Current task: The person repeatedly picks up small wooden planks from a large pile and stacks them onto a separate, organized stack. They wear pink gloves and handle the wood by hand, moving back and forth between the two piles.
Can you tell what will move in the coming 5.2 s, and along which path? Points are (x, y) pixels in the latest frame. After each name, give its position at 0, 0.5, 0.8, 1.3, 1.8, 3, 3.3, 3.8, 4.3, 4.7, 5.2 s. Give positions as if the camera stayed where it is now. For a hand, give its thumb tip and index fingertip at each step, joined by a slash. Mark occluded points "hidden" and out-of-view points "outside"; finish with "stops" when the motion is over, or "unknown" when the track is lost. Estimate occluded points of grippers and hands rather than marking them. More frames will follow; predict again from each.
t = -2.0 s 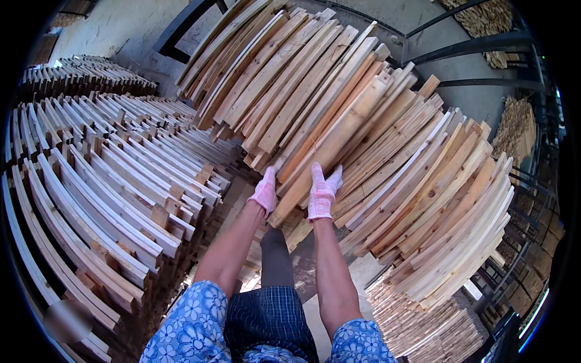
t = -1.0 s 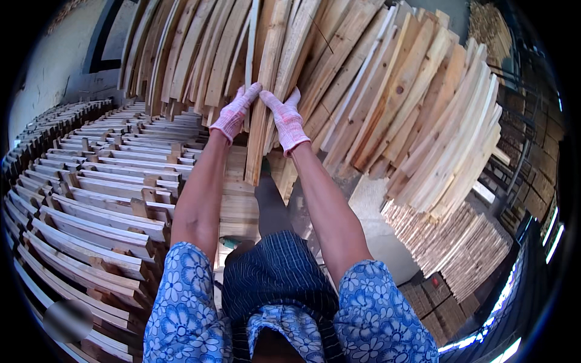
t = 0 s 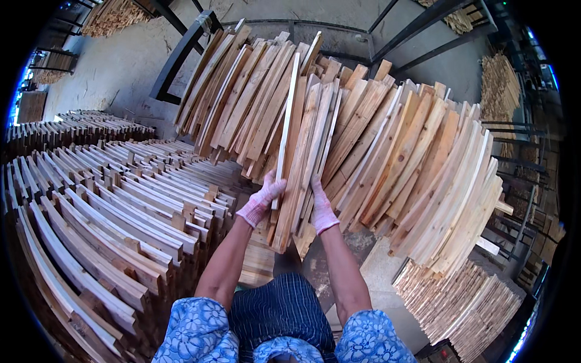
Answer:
bundle of wooden planks: (304, 150) (306, 205) (290, 202) (274, 153) hidden hidden hidden hidden hidden hidden hidden
bunch of narrow wooden slats: hidden hidden hidden (99, 341) (99, 341) outside outside stops
tan wooden plank: hidden hidden hidden hidden hidden hidden (95, 353) (90, 348) outside (112, 362) outside
left hand: (284, 181)/(277, 169) (301, 241)/(284, 218) (290, 214)/(278, 201) (320, 261)/(242, 177) unknown
right hand: (318, 174)/(301, 174) (326, 231)/(316, 220) (309, 206)/(300, 202) (358, 188)/(328, 170) unknown

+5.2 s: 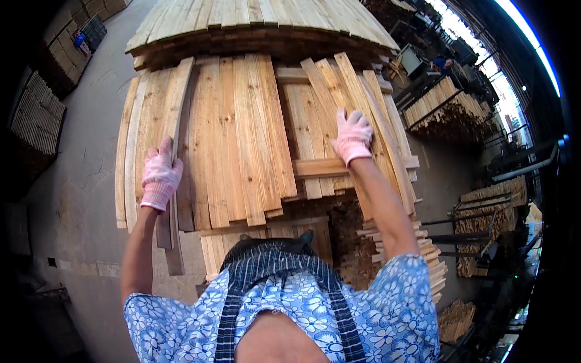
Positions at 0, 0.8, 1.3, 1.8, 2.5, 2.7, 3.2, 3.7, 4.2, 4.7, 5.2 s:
bundle of wooden planks: (363, 132) (363, 132) (363, 132) (363, 132) (363, 132) (363, 132) (363, 132) (363, 132) (363, 132) (363, 132) (376, 142)
light brown wooden plank: (338, 132) (317, 123) (304, 135) (306, 129) (290, 125) stops
orange wooden plank: hidden hidden (352, 134) (352, 134) (352, 134) (352, 134) (357, 141) (314, 130) (300, 139) (300, 136) (307, 131)
pale yellow wooden plank: hidden hidden hidden hidden hidden (393, 112) (388, 134) (355, 123) (334, 124) (312, 119) (312, 119)
left hand: (175, 161)/(167, 139) (179, 163)/(169, 140) (182, 168)/(170, 145) (183, 167)/(171, 146) (277, 154)/(274, 123) (349, 139)/(331, 117) (364, 128)/(336, 104) (322, 111)/(310, 94) (308, 114)/(295, 96) (303, 112)/(298, 99) (379, 118)/(356, 112)
right hand: (339, 138)/(346, 110) (318, 111)/(328, 98) (300, 114)/(318, 99) (298, 102)/(303, 92) (352, 118)/(361, 101) (384, 93)/(389, 79) (377, 128)/(382, 108) (344, 104)/(349, 87) (321, 111)/(326, 93) (323, 110)/(328, 96) (368, 125)/(370, 120)

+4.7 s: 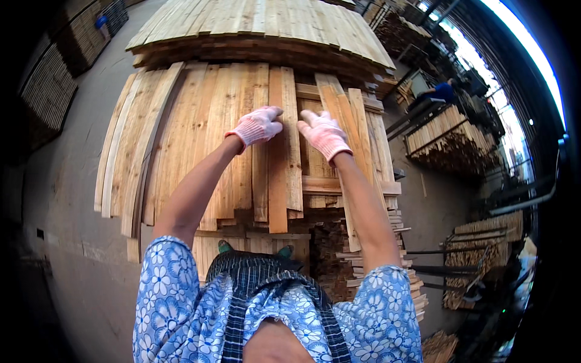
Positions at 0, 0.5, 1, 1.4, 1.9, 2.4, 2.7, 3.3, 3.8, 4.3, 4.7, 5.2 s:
bundle of wooden planks: (350, 145) (350, 166) hidden hidden hidden hidden hidden hidden hidden hidden hidden hidden
bunch of narrow wooden slats: (145, 150) (145, 150) (145, 150) (145, 150) (145, 150) (145, 150) (145, 150) (154, 138) (132, 192) (228, 256) (228, 231) (183, 254)
brown wooden slat: hidden hidden (335, 165) (319, 164) (294, 160) (289, 146) (249, 149) (158, 133) hidden hidden hidden hidden
long pale wooden slat: hidden hidden (355, 143) (360, 157) (348, 160) (354, 157) (332, 148) (306, 144) (294, 145) (256, 125) (253, 116) (217, 68)
left hand: (283, 125)/(283, 111) (366, 141)/(343, 132) (332, 116)/(315, 105) (333, 131)/(322, 113) (308, 132)/(306, 108) (298, 121)/(296, 94) (259, 129)/(252, 106) (157, 151)/(147, 120) (121, 178)/(108, 160) (213, 252)/(214, 244) (239, 241)/(223, 227) (174, 255)/(176, 248)
right hand: (306, 126)/(315, 112) (355, 147)/(359, 143) (360, 140)/(366, 129) (352, 152)/(362, 133) (344, 160)/(354, 135) (350, 159)/(359, 137) (329, 156)/(338, 126) (305, 162)/(308, 133) (291, 163)/(286, 135) (263, 140)/(248, 118) (267, 134)/(252, 113) (208, 81)/(196, 67)

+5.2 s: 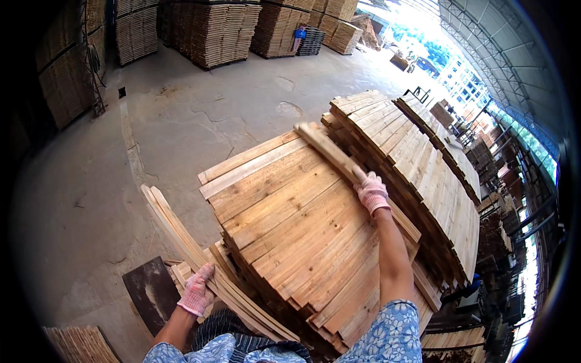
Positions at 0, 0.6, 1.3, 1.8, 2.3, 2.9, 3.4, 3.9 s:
bunch of narrow wooden slats: (209, 272) (223, 257) (258, 249) (242, 246) (278, 239) (272, 232) stops
thin wooden slat: hidden hidden hidden (313, 218) (304, 230) (304, 230) (371, 251) (373, 315)
left hand: (205, 267)/(211, 265) (221, 262)/(232, 256) (254, 258)/(247, 228) (221, 216)/(235, 227) (250, 214)/(274, 216) (303, 222)/(320, 208) (346, 228)/(366, 222) (313, 338)/(324, 335)
right hand: (354, 188)/(354, 169) (353, 186)/(352, 167) (274, 298)/(277, 257) (338, 275)/(338, 248) (291, 305)/(297, 269) (301, 280)/(293, 257) (374, 293)/(396, 271) (371, 318)/(387, 310)

